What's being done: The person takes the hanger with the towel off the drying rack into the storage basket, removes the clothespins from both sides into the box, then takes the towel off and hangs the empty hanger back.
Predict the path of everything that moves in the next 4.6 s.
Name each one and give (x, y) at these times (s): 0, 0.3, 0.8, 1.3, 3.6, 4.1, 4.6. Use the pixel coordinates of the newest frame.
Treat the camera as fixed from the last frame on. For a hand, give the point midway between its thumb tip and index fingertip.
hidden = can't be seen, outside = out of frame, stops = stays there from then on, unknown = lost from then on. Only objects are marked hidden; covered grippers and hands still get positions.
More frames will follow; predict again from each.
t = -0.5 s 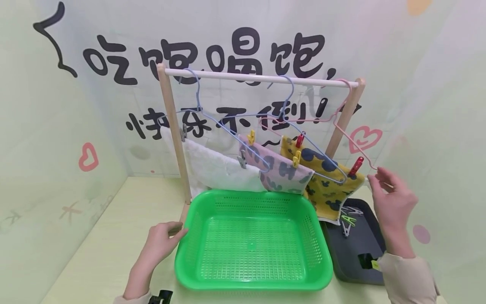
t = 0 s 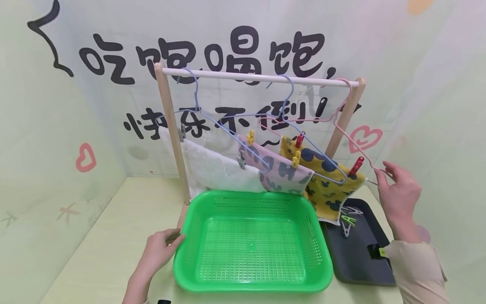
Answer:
right hand: (373, 165) (370, 165) (363, 170) (363, 174) unknown

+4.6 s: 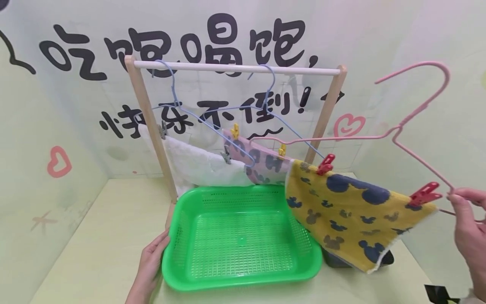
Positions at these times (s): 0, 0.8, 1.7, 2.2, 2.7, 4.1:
pink wire hanger: hidden (287, 128) (248, 170) (244, 183) (240, 200) (237, 205)
yellow patterned towel: hidden (267, 203) (242, 234) (240, 248) (244, 252) (241, 252)
red clothespin: hidden (325, 176) (292, 207) (289, 223) (289, 239) (288, 239)
red clothespin: hidden (239, 168) (215, 208) (216, 228) (217, 248) (219, 251)
left hand: (166, 229) (165, 230) (147, 215) (148, 234) (153, 249) (156, 255)

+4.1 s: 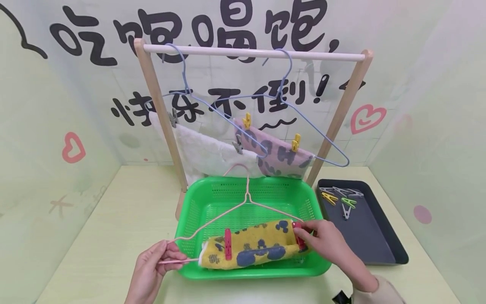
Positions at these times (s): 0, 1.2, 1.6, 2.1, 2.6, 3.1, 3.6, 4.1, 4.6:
red clothespin: (299, 236) (325, 210) (352, 213) (354, 225) (350, 232) (350, 233) (350, 239) stops
right hand: (287, 230) (319, 205) (343, 211) (345, 230) (341, 237) (343, 237) (328, 207) (273, 212) (237, 224)

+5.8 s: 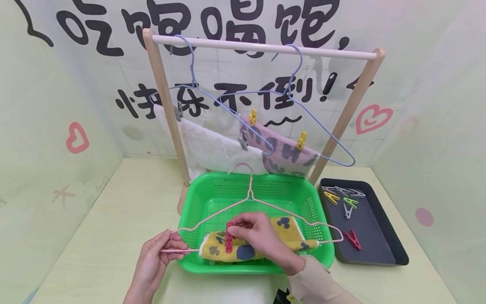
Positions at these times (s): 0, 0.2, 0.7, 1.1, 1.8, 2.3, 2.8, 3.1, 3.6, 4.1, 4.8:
pink wire hanger: (250, 196) (249, 196) (249, 196) (250, 195) (250, 196) (250, 196) (247, 194) (246, 193) (235, 183) (226, 175) (227, 175)
yellow patterned towel: (247, 249) (250, 245) (252, 242) (255, 241) (255, 241) (255, 240) (254, 239) (254, 239) (252, 236) (248, 230) (248, 231)
red clothespin: (229, 238) (236, 230) (276, 215) (316, 205) (349, 204) (346, 214) (340, 222) stops
right hand: (222, 227) (229, 221) (269, 209) (310, 202) (341, 203) (336, 211) (330, 219) (329, 221) (329, 208) (305, 207) (285, 218)

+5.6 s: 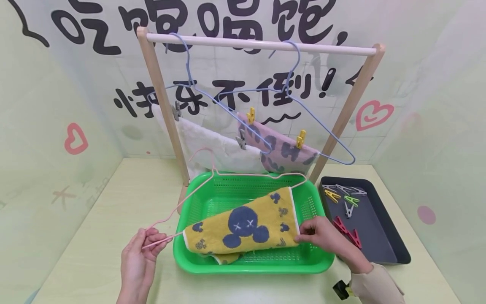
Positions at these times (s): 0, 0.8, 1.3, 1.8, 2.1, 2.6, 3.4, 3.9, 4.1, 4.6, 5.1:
yellow patterned towel: (245, 226) (252, 233) (251, 230) (254, 230) (255, 227) (256, 229) (256, 230) (254, 221) (254, 223) (257, 233) (258, 233)
right hand: (290, 240) (286, 211) (283, 213) (284, 231) (285, 238) (286, 240) (286, 215) (289, 233) (292, 240) (295, 237) (294, 224)

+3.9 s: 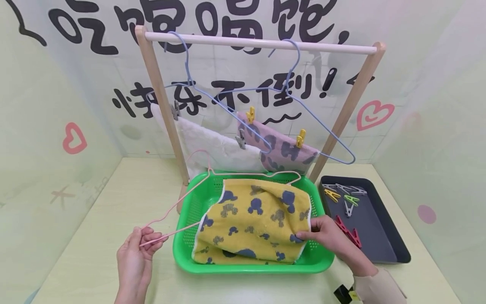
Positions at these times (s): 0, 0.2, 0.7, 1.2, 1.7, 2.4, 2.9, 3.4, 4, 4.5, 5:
pink wire hanger: (210, 172) (210, 172) (208, 172) (213, 175) (224, 183) (251, 201) (279, 207) (318, 210) (371, 198) (374, 166) (377, 128)
yellow patterned towel: (254, 222) (254, 225) (258, 234) stops
left hand: (139, 225) (138, 226) (136, 226) (138, 227) (144, 230) (167, 234) (160, 220) (171, 190) (184, 184) stops
right hand: (289, 234) (292, 242) (295, 239) (294, 225) (306, 198) (308, 234) (340, 246) (386, 264) (444, 269) unknown

